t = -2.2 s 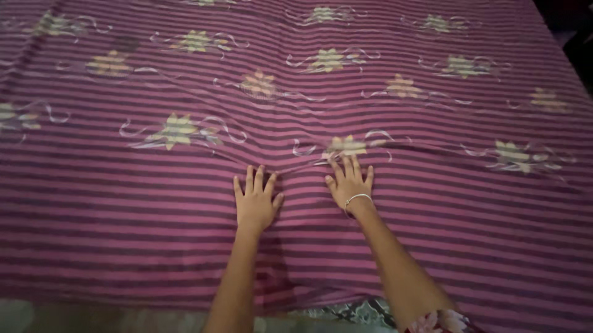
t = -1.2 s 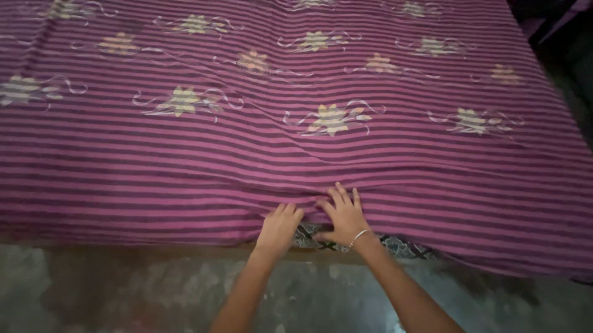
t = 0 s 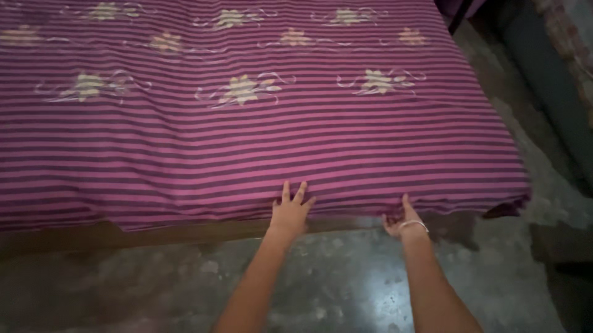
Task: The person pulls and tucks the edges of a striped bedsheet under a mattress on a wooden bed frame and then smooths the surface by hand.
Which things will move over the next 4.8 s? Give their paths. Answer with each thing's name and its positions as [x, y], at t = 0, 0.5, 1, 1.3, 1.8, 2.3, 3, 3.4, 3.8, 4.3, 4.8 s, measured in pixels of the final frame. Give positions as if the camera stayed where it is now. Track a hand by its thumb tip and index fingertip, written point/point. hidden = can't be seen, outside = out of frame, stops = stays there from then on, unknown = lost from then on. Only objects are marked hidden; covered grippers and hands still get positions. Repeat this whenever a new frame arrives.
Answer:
pink striped floral bedsheet: [255, 111] [237, 103] [165, 117] [146, 127] [138, 134] [138, 114] [76, 7] [37, 38] [44, 81] [18, 91] [19, 90]
left hand: [302, 226]/[314, 198] [276, 227]/[285, 206] [131, 218]/[86, 205] [96, 218]/[57, 225] [97, 217]/[98, 219] [92, 234]/[89, 235] outside outside outside outside outside
right hand: [408, 193]/[398, 203] [362, 204]/[384, 201] [154, 222]/[146, 200] [133, 243]/[122, 210] [135, 232]/[134, 212] [135, 244]/[129, 235] [16, 161]/outside outside outside outside outside

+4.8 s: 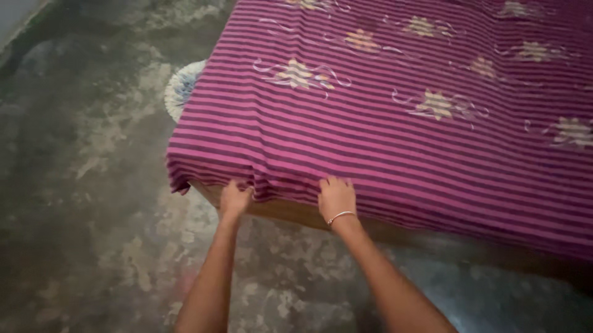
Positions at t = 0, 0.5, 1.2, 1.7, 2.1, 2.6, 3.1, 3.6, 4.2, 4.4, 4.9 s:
pink striped floral bedsheet: [398, 116] [403, 92] [412, 87] [418, 64] [450, 41] stops
left hand: [252, 187]/[241, 183] [234, 168]/[232, 152] [235, 156]/[235, 156] [192, 164]/[194, 159] [117, 100]/[123, 92] outside outside outside outside outside outside
right hand: [321, 196]/[321, 185] [292, 182]/[291, 158] [296, 163]/[295, 159] [289, 188]/[291, 177] [255, 124]/[257, 103] [172, 25]/outside outside outside outside outside [269, 9]/outside

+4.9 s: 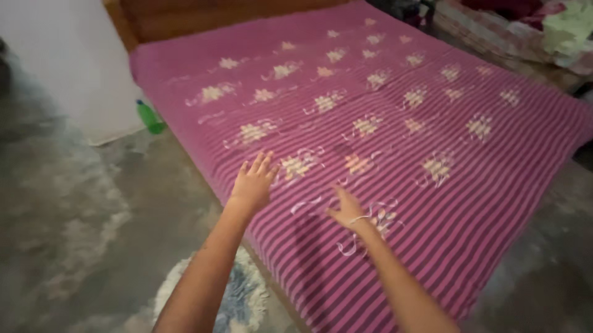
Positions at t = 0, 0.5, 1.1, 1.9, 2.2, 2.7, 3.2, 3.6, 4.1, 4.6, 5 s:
pink striped floral bedsheet: [357, 130] [345, 150] [341, 148] [354, 110] stops
left hand: [267, 192]/[276, 165] [287, 229]/[285, 216] [274, 234]/[268, 238] [275, 214]/[271, 202] [252, 182]/[249, 163] [146, 79]/[136, 48] [70, 28]/outside outside outside outside outside
right hand: [326, 210]/[332, 184] [293, 226]/[300, 223] [287, 249]/[291, 243] [341, 250]/[345, 216] [379, 193]/[381, 153] [277, 75]/[274, 30] [150, 16]/outside outside outside outside outside

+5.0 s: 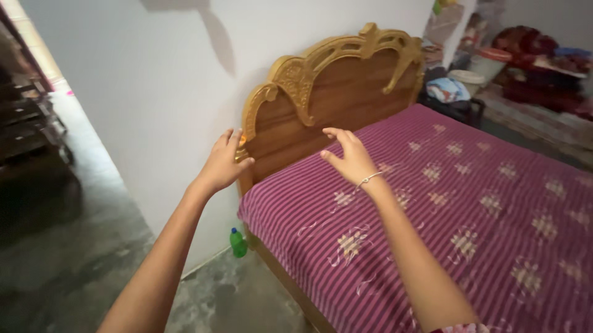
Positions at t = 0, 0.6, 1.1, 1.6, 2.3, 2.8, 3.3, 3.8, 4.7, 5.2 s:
pink striped floral bedsheet: [431, 217] [431, 217] [431, 217] [431, 217] [431, 217] [347, 240] [344, 250] [344, 246] [333, 238] [325, 234]
mattress: hidden hidden hidden hidden hidden [372, 239] [372, 239] [372, 239] [372, 239] [353, 231]
left hand: [251, 162]/[238, 130] [250, 146]/[251, 119] [244, 134]/[246, 111] [247, 135]/[251, 114] [263, 191]/[268, 174] [296, 237]/[296, 221] [298, 242]/[298, 227] [289, 228]/[288, 215] [288, 190]/[294, 191] [289, 191]/[289, 192]
right hand: [323, 155]/[326, 130] [313, 123]/[320, 115] [296, 117]/[299, 103] [294, 118]/[298, 116] [293, 205]/[303, 196] [305, 244]/[313, 234] [311, 241]/[319, 232] [311, 246]/[314, 241] [290, 226]/[298, 222] [284, 230]/[294, 224]

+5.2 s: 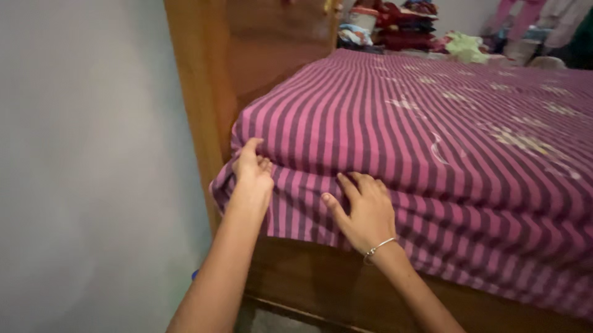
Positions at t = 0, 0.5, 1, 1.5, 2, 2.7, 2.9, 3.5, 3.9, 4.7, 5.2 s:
pink striped floral bedsheet: [417, 162] [407, 164] [382, 134] [383, 124] [385, 125] [373, 128] [377, 133] [394, 138] [414, 142] [478, 157] [483, 155]
mattress: [417, 157] [407, 155] [388, 138] [389, 133] [389, 137] [378, 141] [481, 168] stops
left hand: [259, 138]/[255, 146] [244, 126]/[235, 119] [233, 138]/[229, 127] [221, 98]/[248, 97] [268, 93]/[244, 126] [248, 132]/[199, 131] [264, 101]/[255, 92] [263, 145]/[253, 129] [311, 172]/[299, 141] [413, 212]/[398, 172] [432, 213]/[437, 210]
right hand: [327, 197]/[342, 175] [295, 194]/[297, 176] [323, 158]/[309, 150] [326, 158]/[313, 151] [308, 183]/[303, 164] [307, 184]/[294, 176] [287, 117]/[281, 114] [271, 167]/[279, 137] [309, 179]/[305, 143] [471, 221]/[474, 206] [445, 236]/[454, 211]

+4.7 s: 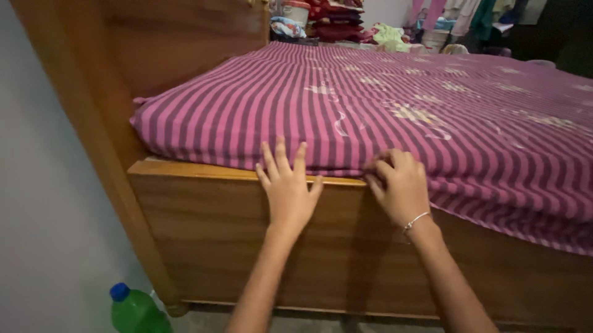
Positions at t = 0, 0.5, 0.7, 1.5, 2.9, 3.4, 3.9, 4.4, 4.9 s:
pink striped floral bedsheet: [371, 125] [373, 123] [376, 127] [377, 129] [354, 109] [354, 112] [345, 112] [346, 111] [352, 111]
mattress: [371, 134] [371, 134] [371, 134] [378, 139] [354, 118] [355, 121] [346, 119] [347, 118] [353, 120]
left hand: [319, 178]/[302, 143] [332, 176]/[335, 173] [332, 182]/[334, 178] [268, 138]/[277, 155] [313, 156]/[320, 152] [304, 119]/[306, 112] [301, 153]/[298, 146] [293, 125]/[300, 113] [229, 157]/[247, 140]
right hand: [364, 179]/[365, 167] [344, 195]/[351, 173] [364, 184]/[357, 174] [370, 147]/[362, 149] [437, 87]/[402, 101] [387, 139]/[378, 139] [344, 109]/[353, 70] [347, 124]/[351, 89] [345, 162]/[335, 125]

